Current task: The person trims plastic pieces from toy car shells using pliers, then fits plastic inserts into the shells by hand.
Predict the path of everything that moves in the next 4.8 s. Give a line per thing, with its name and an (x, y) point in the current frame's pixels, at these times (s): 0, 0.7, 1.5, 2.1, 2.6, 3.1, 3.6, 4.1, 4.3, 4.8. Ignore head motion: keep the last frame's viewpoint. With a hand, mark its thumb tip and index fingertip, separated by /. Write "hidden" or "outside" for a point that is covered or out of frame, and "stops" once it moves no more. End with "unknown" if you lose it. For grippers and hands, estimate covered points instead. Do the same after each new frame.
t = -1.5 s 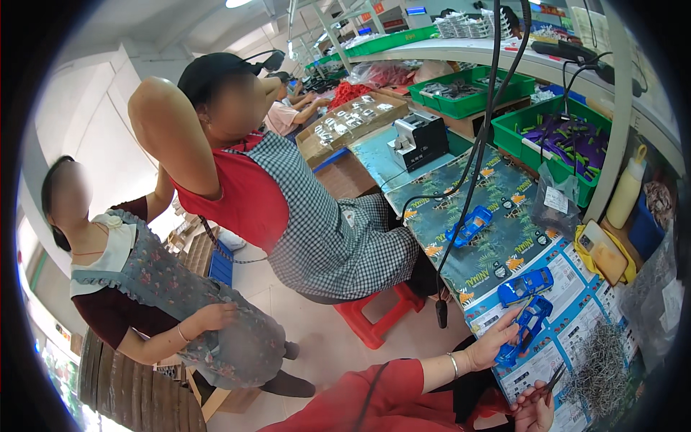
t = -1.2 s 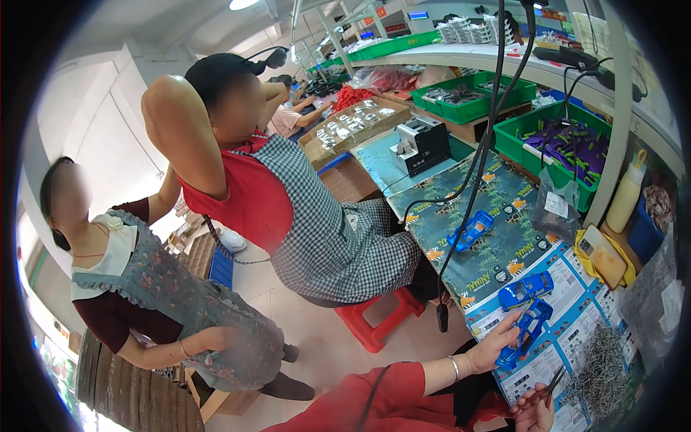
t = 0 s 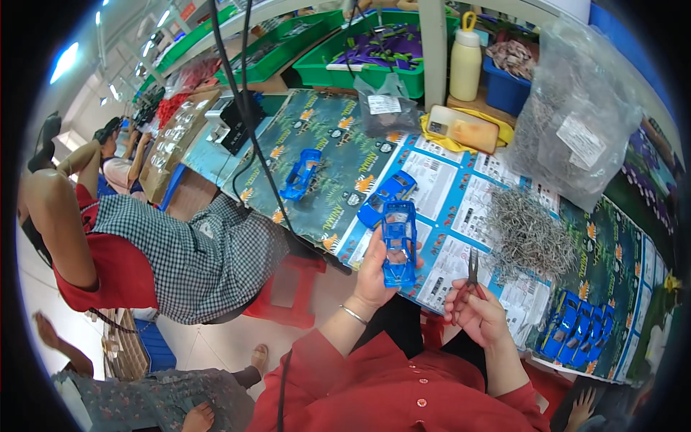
red-handled pliers: (472, 281) (469, 279) (468, 281) (474, 281) (472, 278) (470, 279) (469, 283) (445, 287) (540, 335) (604, 345)
blue toy car shell: (398, 244) (399, 246) (352, 176) (338, 178) stops
blue toy car shell: (385, 198) (385, 198) (385, 198) (393, 191) (378, 192) (368, 200) (371, 193) (328, 181) stops
left hand: (377, 240)/(395, 222) (387, 241)/(395, 221) (355, 195)/(341, 170) (396, 219)/(394, 192) (382, 206)/(371, 185) (340, 200)/(367, 186) (374, 214)/(374, 194) (425, 260)/(428, 247) (468, 321)/(479, 312) (495, 295)/(513, 285)
right hand: (472, 298)/(457, 284) (469, 297)/(455, 283) (470, 300)/(454, 288) (475, 299)/(459, 287) (474, 296)/(459, 284) (474, 297)/(458, 285) (468, 301)/(452, 288) (444, 328)/(433, 299) (525, 337)/(538, 315) (598, 343)/(605, 338)

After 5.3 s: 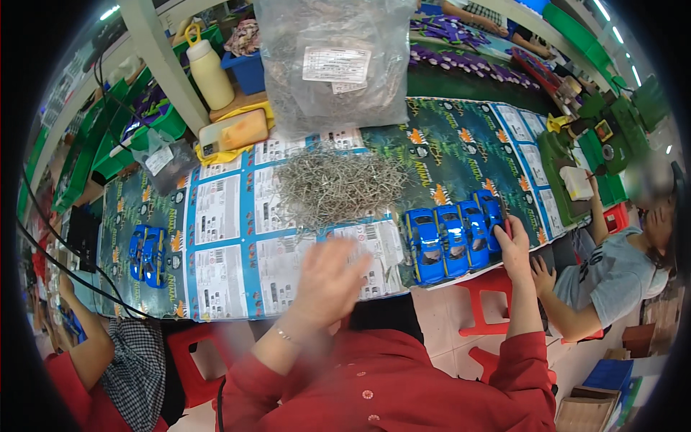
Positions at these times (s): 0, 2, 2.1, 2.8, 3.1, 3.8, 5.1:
red-handled pliers: (507, 226) hidden hidden (338, 271) (324, 248) (319, 243) (320, 287)
blue toy car shell: (424, 246) (342, 252) (338, 253) (227, 267) (232, 272) (232, 271) (249, 291)
left hand: (362, 283)/(363, 258) (354, 267)/(347, 231) (345, 267)/(338, 230) (233, 279)/(222, 250) (238, 282)/(234, 251) (237, 282)/(240, 251) (251, 309)/(257, 261)

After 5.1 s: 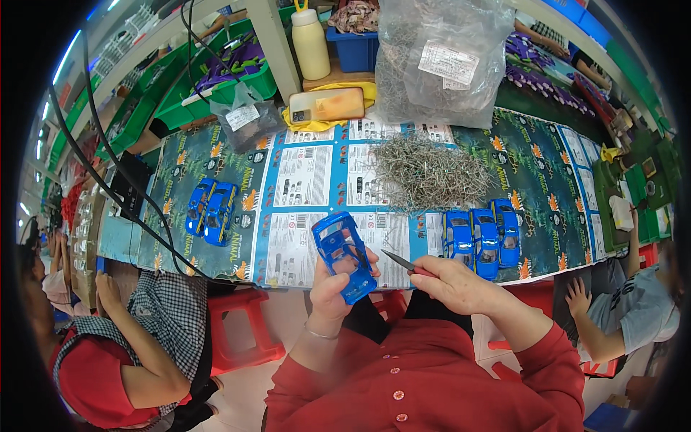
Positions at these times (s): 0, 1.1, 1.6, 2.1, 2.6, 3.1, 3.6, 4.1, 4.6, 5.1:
red-handled pliers: (409, 266) (390, 283) (388, 280) (386, 280) (384, 277) (380, 270) stops
blue toy car shell: (344, 257) (326, 255) (326, 254) (325, 255) (326, 249) (329, 243) (334, 241) stops
left hand: (343, 276)/(350, 230) (318, 278)/(328, 229) (320, 276)/(313, 224) (320, 276)/(311, 225) (349, 268)/(340, 231) (347, 263)/(340, 231) (347, 261)/(337, 229) stops
right hand: (416, 280)/(418, 278) (396, 302)/(403, 287) (394, 300)/(402, 286) (395, 300)/(401, 284) (394, 296)/(402, 284) (393, 291)/(402, 280) (391, 292)/(398, 280) (390, 290)/(397, 276) (396, 294)/(401, 278) (394, 288)/(403, 276)

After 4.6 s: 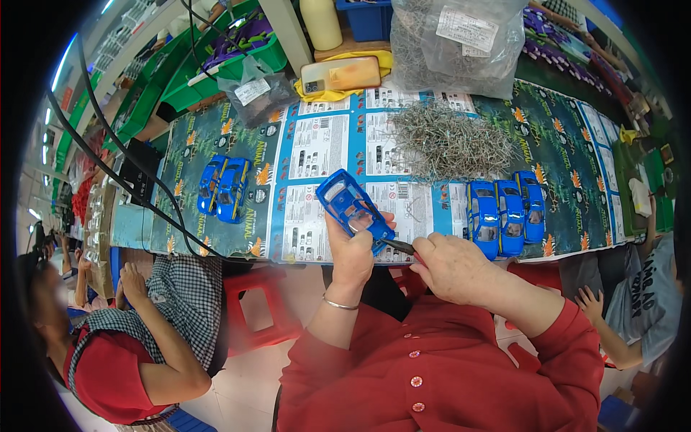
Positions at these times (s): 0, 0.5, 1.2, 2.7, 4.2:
red-handled pliers: (403, 247) (401, 243) (392, 229) (391, 229) (425, 265)
left hand: (369, 232)/(356, 199) (370, 230)/(356, 200) (370, 232)/(353, 197) (368, 233)/(352, 199) (337, 214)/(352, 197)
right hand: (419, 269)/(425, 252) (417, 262)/(426, 250) (426, 234)/(424, 229) (419, 236)/(420, 233) (432, 283)/(441, 268)

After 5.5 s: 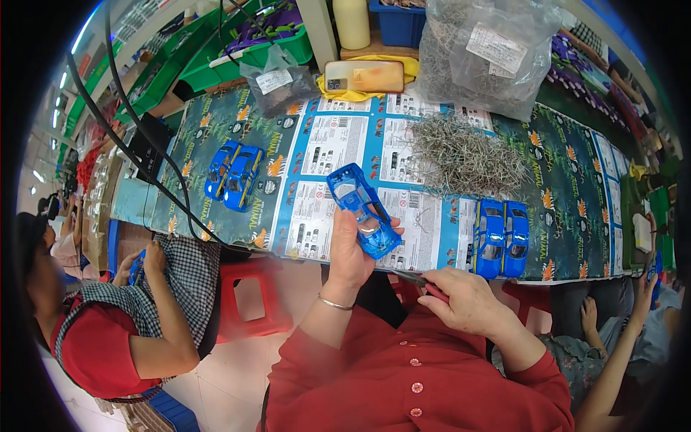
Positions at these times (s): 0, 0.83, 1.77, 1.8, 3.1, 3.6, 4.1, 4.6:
red-handled pliers: (421, 282) (407, 247) (408, 246) (408, 245) (393, 246) (402, 249) (405, 251) (401, 247)
blue toy car shell: (364, 211) (369, 211) (360, 212) (360, 212) (354, 215) (357, 219) (351, 215) (360, 217)
left hand: (343, 210)/(364, 200) (370, 223)/(363, 198) (338, 215)/(369, 202) (338, 216)/(369, 202) (336, 225)/(350, 201) (331, 225)/(366, 208) (322, 216)/(362, 200) (341, 224)/(366, 205)
right hand: (424, 301)/(429, 282) (414, 269)/(428, 257) (416, 268)/(430, 257) (416, 268)/(430, 257) (400, 270)/(414, 262) (407, 275)/(423, 265) (414, 277)/(429, 268) (411, 270)/(424, 263)

